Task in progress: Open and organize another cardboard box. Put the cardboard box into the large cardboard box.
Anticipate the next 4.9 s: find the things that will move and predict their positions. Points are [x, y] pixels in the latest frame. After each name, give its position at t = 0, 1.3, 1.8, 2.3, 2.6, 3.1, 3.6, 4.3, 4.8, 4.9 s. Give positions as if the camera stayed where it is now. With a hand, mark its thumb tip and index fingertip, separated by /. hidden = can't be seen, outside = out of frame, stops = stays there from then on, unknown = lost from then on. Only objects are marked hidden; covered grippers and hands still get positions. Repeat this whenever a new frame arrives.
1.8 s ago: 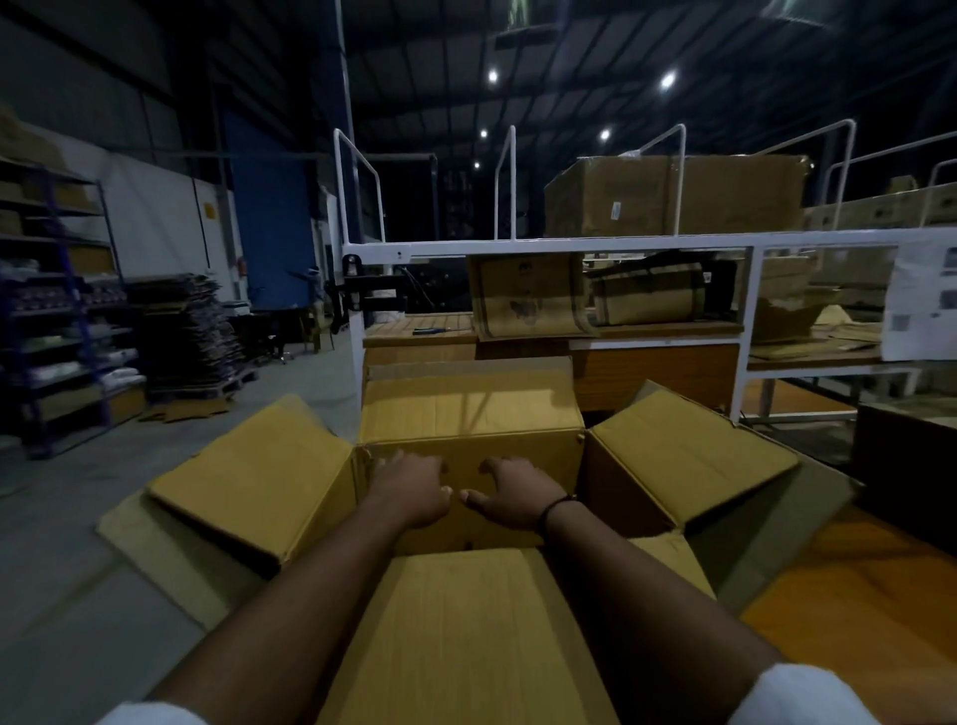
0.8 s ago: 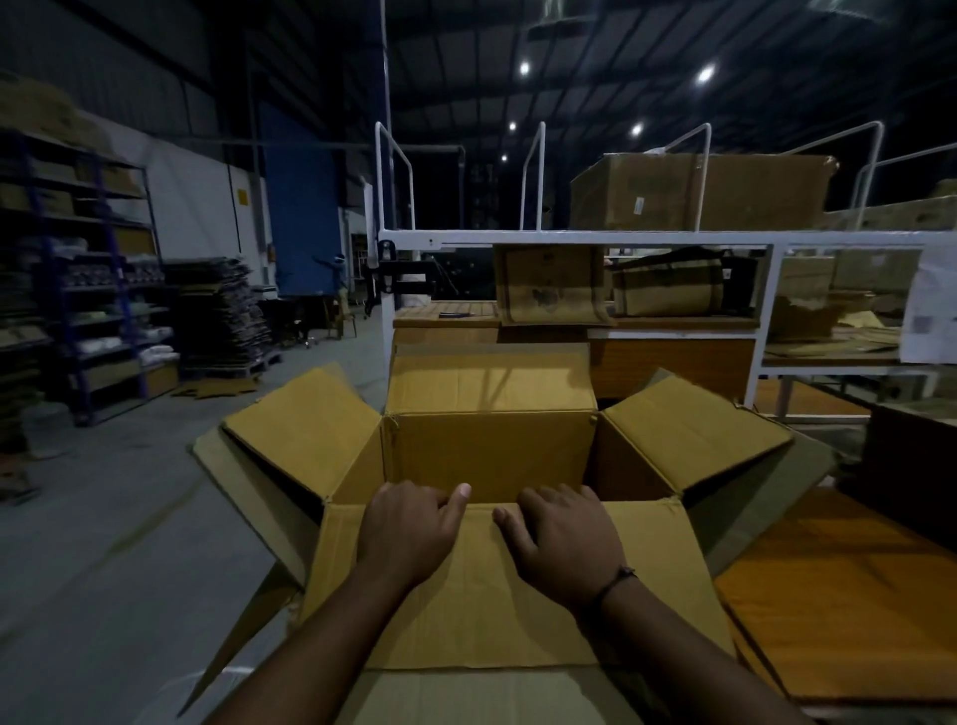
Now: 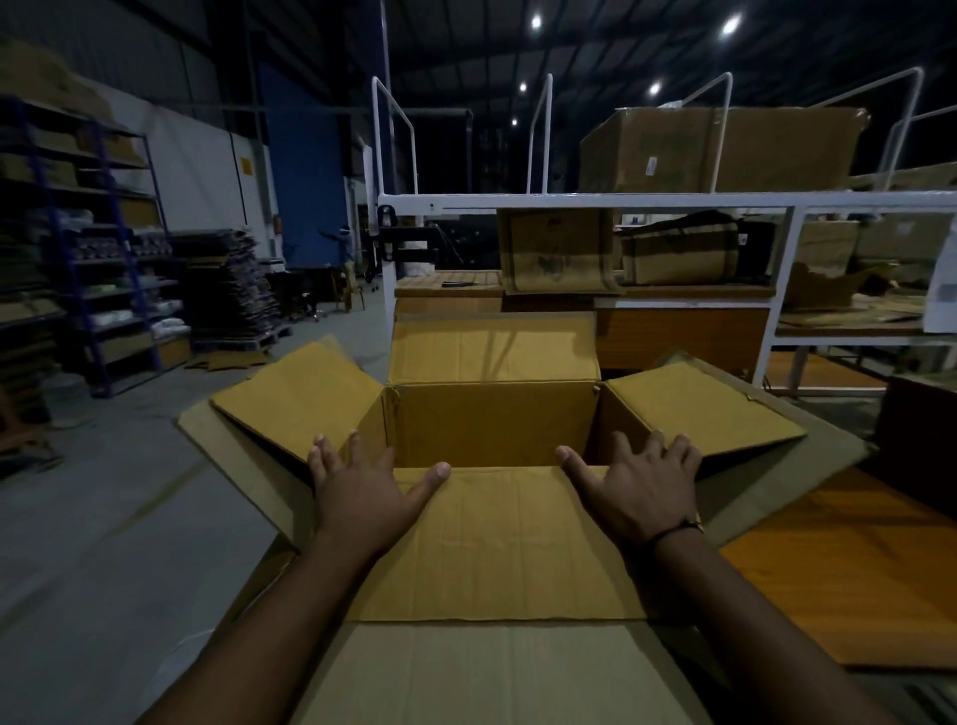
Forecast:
large open yellow-brown cardboard box: [493, 448] [497, 449] [494, 446] [493, 449] [484, 450] [713, 384] stops
left hand: [440, 464]/[392, 457] [500, 502]/[471, 459] [523, 492]/[507, 457] [523, 492]/[507, 463] [571, 466]/[554, 432] [755, 401]/[744, 373] outside/[936, 383] outside outside outside
right hand: [568, 451]/[618, 438] [517, 503]/[534, 453] [532, 493]/[543, 453] [537, 497]/[546, 457] [578, 470]/[588, 425] [752, 413]/[759, 374] outside outside outside outside

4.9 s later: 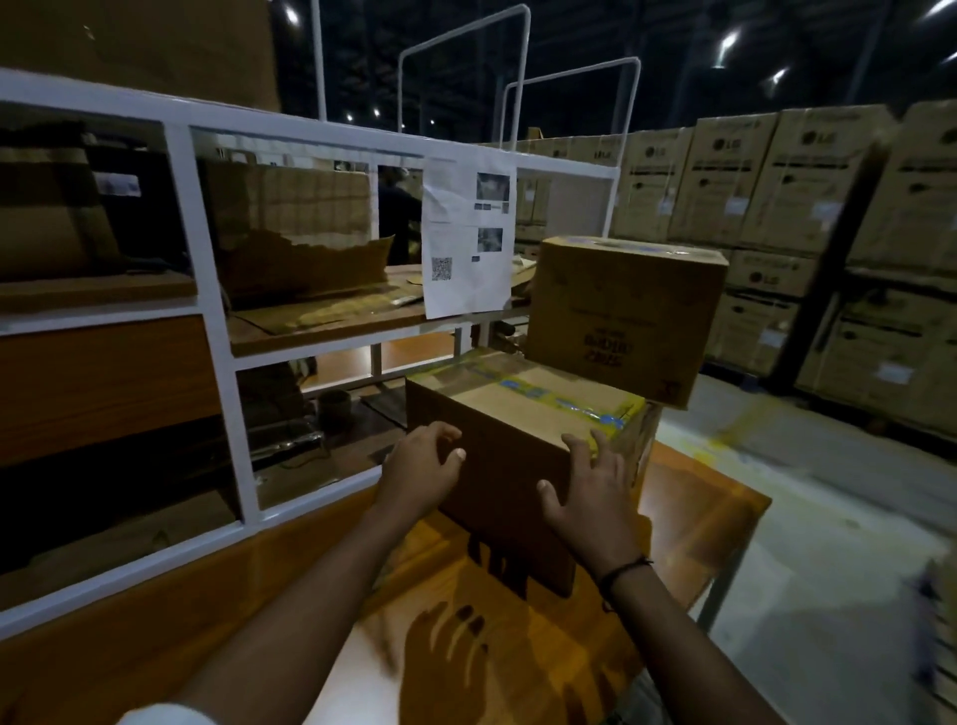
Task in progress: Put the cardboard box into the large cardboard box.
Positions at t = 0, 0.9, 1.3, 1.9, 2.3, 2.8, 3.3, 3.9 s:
small cardboard box with yellow tape: [526, 451] [519, 454] [485, 460] [420, 522] [402, 535] [413, 541] [383, 534] [387, 529]
left hand: [462, 449]/[460, 433] [430, 408]/[415, 386] [402, 460]/[380, 437] [373, 595]/[302, 566] [433, 684]/[326, 660] [371, 660]/[291, 611] [313, 622]/[269, 574] [322, 623]/[219, 589]
right hand: [540, 478]/[565, 434] [563, 491]/[586, 457] [565, 476]/[581, 445] [522, 510]/[523, 464] [531, 570]/[532, 509] [529, 535]/[528, 477] [505, 497]/[492, 475] [489, 562]/[524, 470]

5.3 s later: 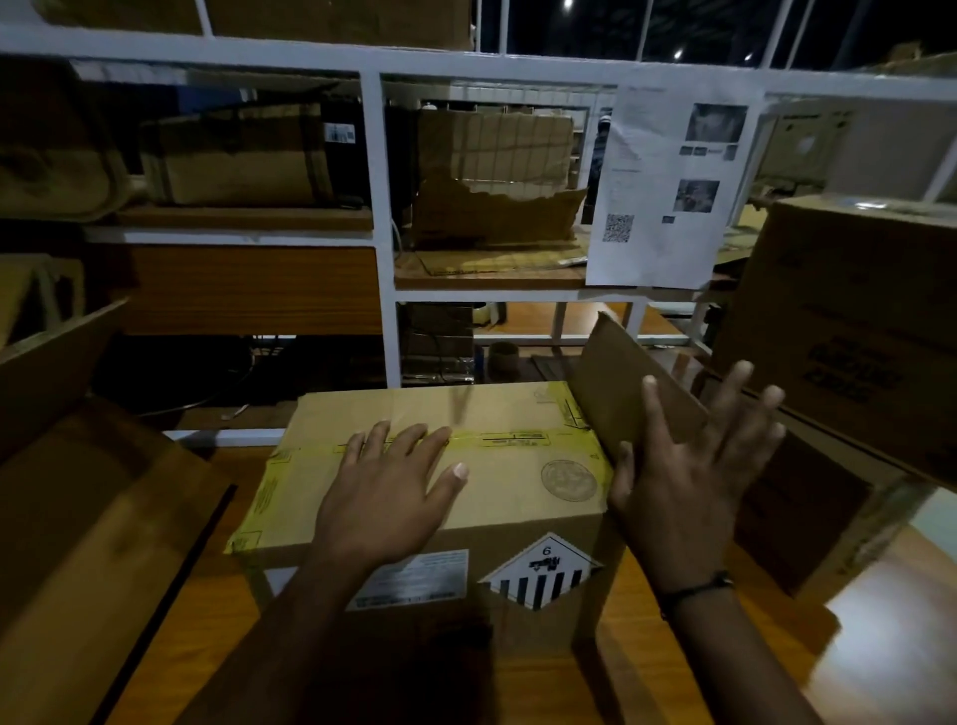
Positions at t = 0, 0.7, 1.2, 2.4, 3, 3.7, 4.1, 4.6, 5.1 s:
small cardboard box with yellow tape: [441, 501] [442, 507] [436, 505] [450, 492] [448, 495] [447, 489] [443, 486] [458, 482] [445, 492]
left hand: [459, 461]/[444, 421] [461, 459]/[447, 421] [478, 450]/[437, 374] [454, 589]/[422, 490] [436, 587]/[385, 503] [426, 593]/[384, 503] [311, 473]/[276, 428] [269, 463]/[270, 461] [361, 492]/[349, 499]
right hand: [636, 443]/[667, 380] [630, 463]/[629, 516] [563, 444]/[601, 359] [443, 601]/[452, 496] [501, 575]/[525, 490] [438, 574]/[465, 486] [403, 544]/[429, 507] [408, 548]/[432, 508] [406, 540]/[431, 507]

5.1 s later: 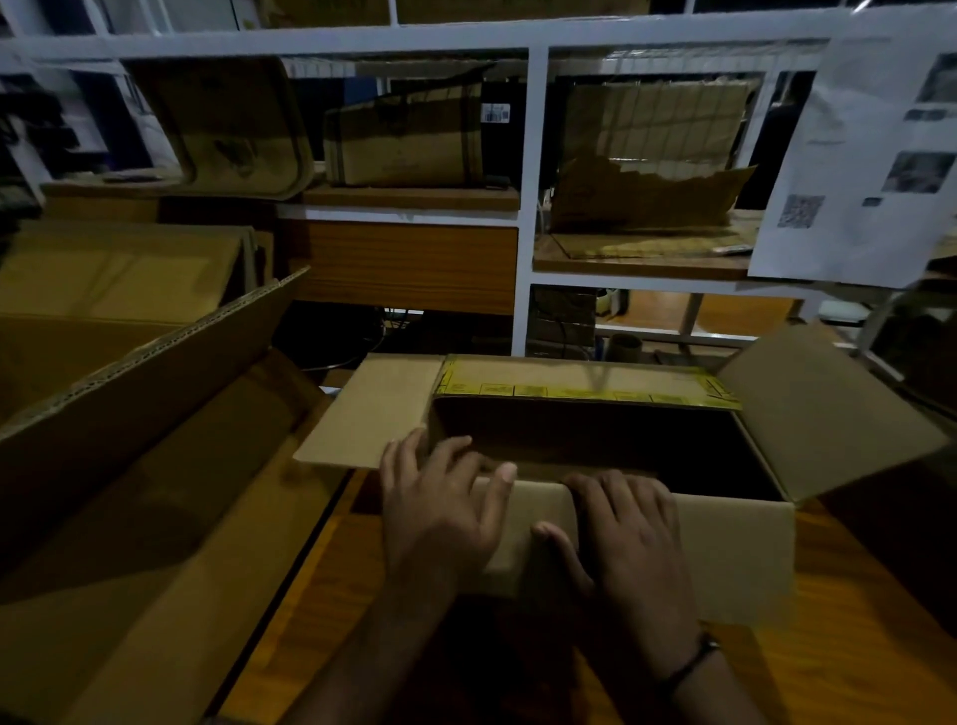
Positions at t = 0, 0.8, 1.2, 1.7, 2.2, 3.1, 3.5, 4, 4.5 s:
small cardboard box with yellow tape: [586, 478] [602, 489] [597, 502] [576, 510] [572, 515] stops
left hand: [506, 465]/[487, 470] [564, 450]/[554, 443] [563, 366]/[567, 328] [541, 389]/[552, 374] [543, 385]/[552, 376] [518, 389]/[502, 370] [518, 388]/[500, 371] [518, 388]/[491, 371] [516, 388]/[481, 367]
right hand: [546, 519]/[568, 491] [546, 539]/[590, 518] [543, 603]/[583, 555] [578, 403]/[568, 383] [576, 383]/[569, 370] [621, 391]/[629, 378] [621, 391]/[630, 381] [624, 395]/[645, 389] [626, 394]/[653, 382]

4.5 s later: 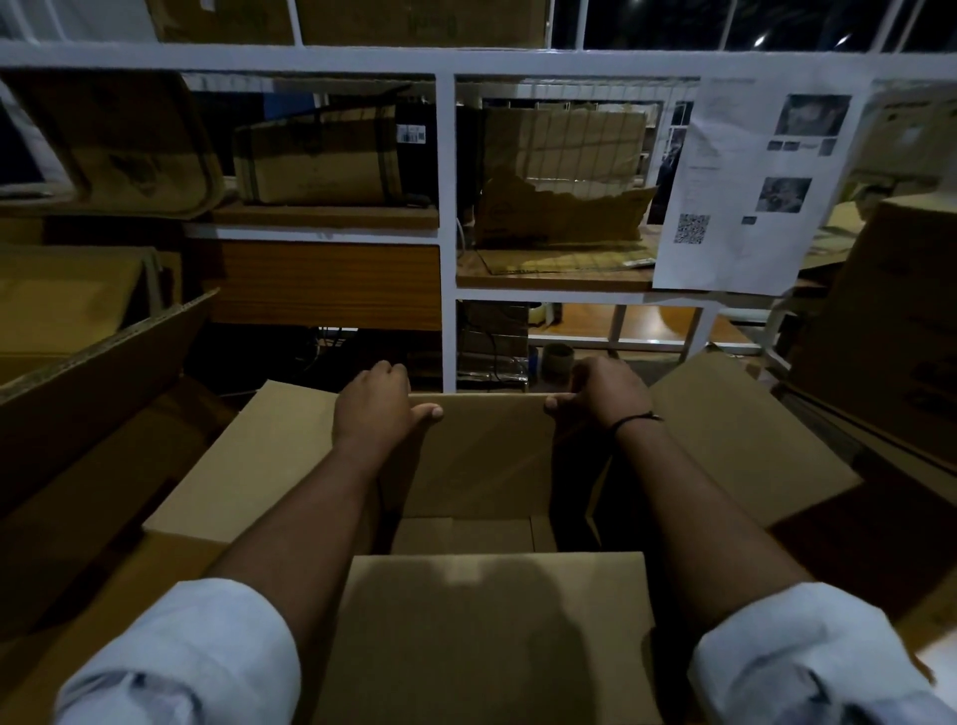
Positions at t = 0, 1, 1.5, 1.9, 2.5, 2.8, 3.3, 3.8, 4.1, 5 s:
small cardboard box with yellow tape: [493, 531] [503, 466] [507, 465] [495, 483] [501, 473] [498, 475] [468, 481] [456, 458] [475, 349] [222, 61]
left hand: [440, 404]/[404, 384] [500, 472]/[475, 504] [466, 465]/[466, 461] [372, 432]/[327, 380] [429, 568]/[392, 477] [434, 578]/[381, 483] [419, 586]/[368, 448] [403, 540]/[338, 397] [403, 441]/[328, 274] [52, 170]/outside
right hand: [546, 403]/[570, 390] [536, 493]/[541, 497] [535, 598]/[530, 489] [555, 415]/[592, 356] [580, 508]/[622, 451] [577, 555]/[624, 477] [521, 552]/[580, 453] [520, 515]/[591, 406] [555, 403]/[636, 284] [347, 151]/outside

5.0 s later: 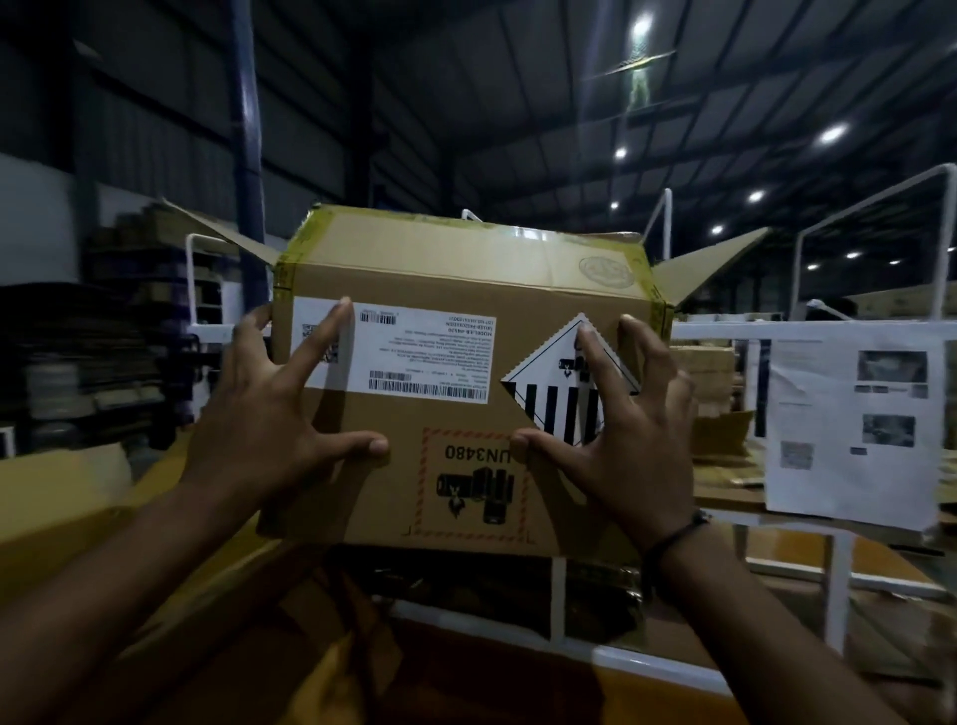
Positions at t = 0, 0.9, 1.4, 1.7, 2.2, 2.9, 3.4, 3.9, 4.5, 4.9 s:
small cardboard box with yellow tape: [467, 392] [77, 420] [33, 453] outside outside [34, 566] outside outside [7, 574] [13, 580]
left hand: [384, 446]/[338, 298] outside outside outside outside outside outside outside outside outside
right hand: [521, 431]/[589, 329] [124, 449]/[198, 363] [73, 485]/[122, 380] [25, 507]/[72, 394] [30, 578]/[67, 470] [40, 631]/[132, 522] outside outside/[40, 578] outside/[92, 589] outside/[72, 617]

